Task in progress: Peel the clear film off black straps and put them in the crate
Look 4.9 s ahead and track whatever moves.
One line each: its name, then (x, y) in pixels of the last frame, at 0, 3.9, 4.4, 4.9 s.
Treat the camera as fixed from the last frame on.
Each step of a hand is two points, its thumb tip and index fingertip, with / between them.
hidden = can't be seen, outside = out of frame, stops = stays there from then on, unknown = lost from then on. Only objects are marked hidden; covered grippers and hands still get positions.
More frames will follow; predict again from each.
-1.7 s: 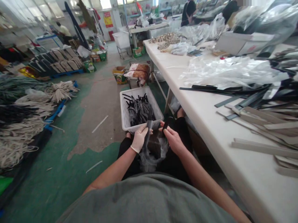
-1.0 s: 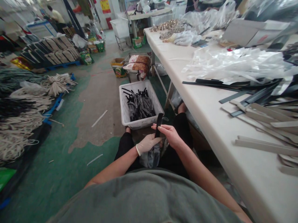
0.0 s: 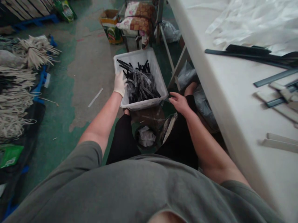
black strap in clear film: (139, 76) (143, 82) stops
left hand: (122, 75)/(122, 75) (134, 100)/(136, 101) (131, 101)/(131, 101) (143, 105)/(141, 101)

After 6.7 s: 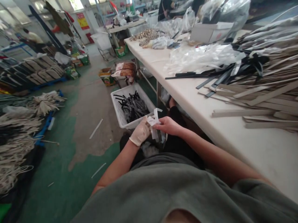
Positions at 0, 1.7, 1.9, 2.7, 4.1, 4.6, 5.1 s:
long black strap: (196, 76) (196, 76) (196, 76) (196, 76) (199, 82) (231, 93) outside
long black strap: hidden hidden hidden hidden (191, 87) (224, 92) outside
clear film sleeve: (152, 123) hidden (139, 138) (146, 115) hidden hidden (144, 130)
clear film sleeve: (157, 113) hidden (200, 70) hidden hidden hidden hidden

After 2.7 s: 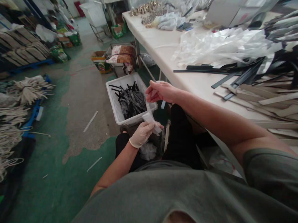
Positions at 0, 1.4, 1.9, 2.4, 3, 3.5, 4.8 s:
long black strap: (210, 71) (223, 80) (281, 103) hidden (157, 144) (153, 143) (148, 137)
long black strap: hidden (206, 84) (262, 98) hidden (211, 133) (221, 169) (209, 163)
clear film sleeve: (150, 120) hidden hidden (145, 133) (134, 130) (134, 134) (135, 127)
right hand: (148, 77)/(146, 93) (211, 85)/(210, 88) unknown

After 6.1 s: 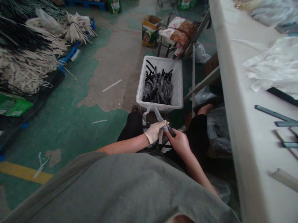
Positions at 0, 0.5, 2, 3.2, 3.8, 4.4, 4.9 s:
long black strap: (169, 129) (167, 134) (174, 136) (182, 133) (182, 137) (187, 94) (165, 93)
long black strap: (176, 137) (176, 137) hidden hidden (206, 133) (196, 103) (189, 118)
clear film sleeve: (156, 113) (159, 122) (167, 131) (179, 139) (166, 148) (181, 103) (163, 89)
left hand: (166, 119)/(167, 122) (164, 119)/(164, 122) (166, 120)/(172, 126) (170, 145)/(169, 147) (180, 149)/(177, 150) (146, 114)/(148, 114) (147, 112)/(150, 113)
right hand: (167, 133)/(169, 139) (168, 136)/(170, 139) (176, 136)/(169, 131) unknown

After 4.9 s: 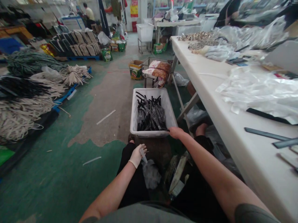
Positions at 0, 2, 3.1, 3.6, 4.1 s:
long black strap: (186, 146) (180, 149) (178, 136) (176, 141) (177, 141)
clear film sleeve: (143, 155) (141, 136) (146, 138) (147, 140) (149, 140)
left hand: (142, 145)/(145, 144) (138, 129)/(140, 129) (144, 130)/(147, 131) (146, 132)/(148, 133) (147, 132)/(150, 133)
right hand: (165, 130)/(167, 130) (157, 140)/(159, 141) (159, 122)/(160, 124) (150, 128)/(152, 128) (147, 131)/(149, 133)

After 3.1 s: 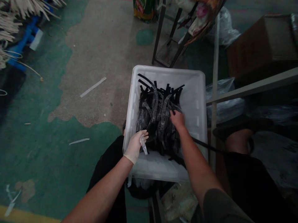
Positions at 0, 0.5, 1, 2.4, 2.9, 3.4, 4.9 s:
long black strap: (196, 141) (188, 143) (190, 147) (193, 149) (198, 157) hidden hidden
clear film sleeve: (143, 145) (145, 146) (148, 147) (149, 149) (148, 143) (165, 217) hidden
left hand: (143, 131)/(147, 131) (145, 133)/(149, 133) (148, 133)/(151, 133) (150, 135)/(154, 136) (149, 136)/(151, 133) outside/(186, 222) unknown
right hand: (169, 112)/(170, 113) (152, 115)/(156, 116) (148, 121)/(150, 123) (156, 116)/(159, 117) (157, 123)/(157, 126) (172, 185)/(168, 183) unknown

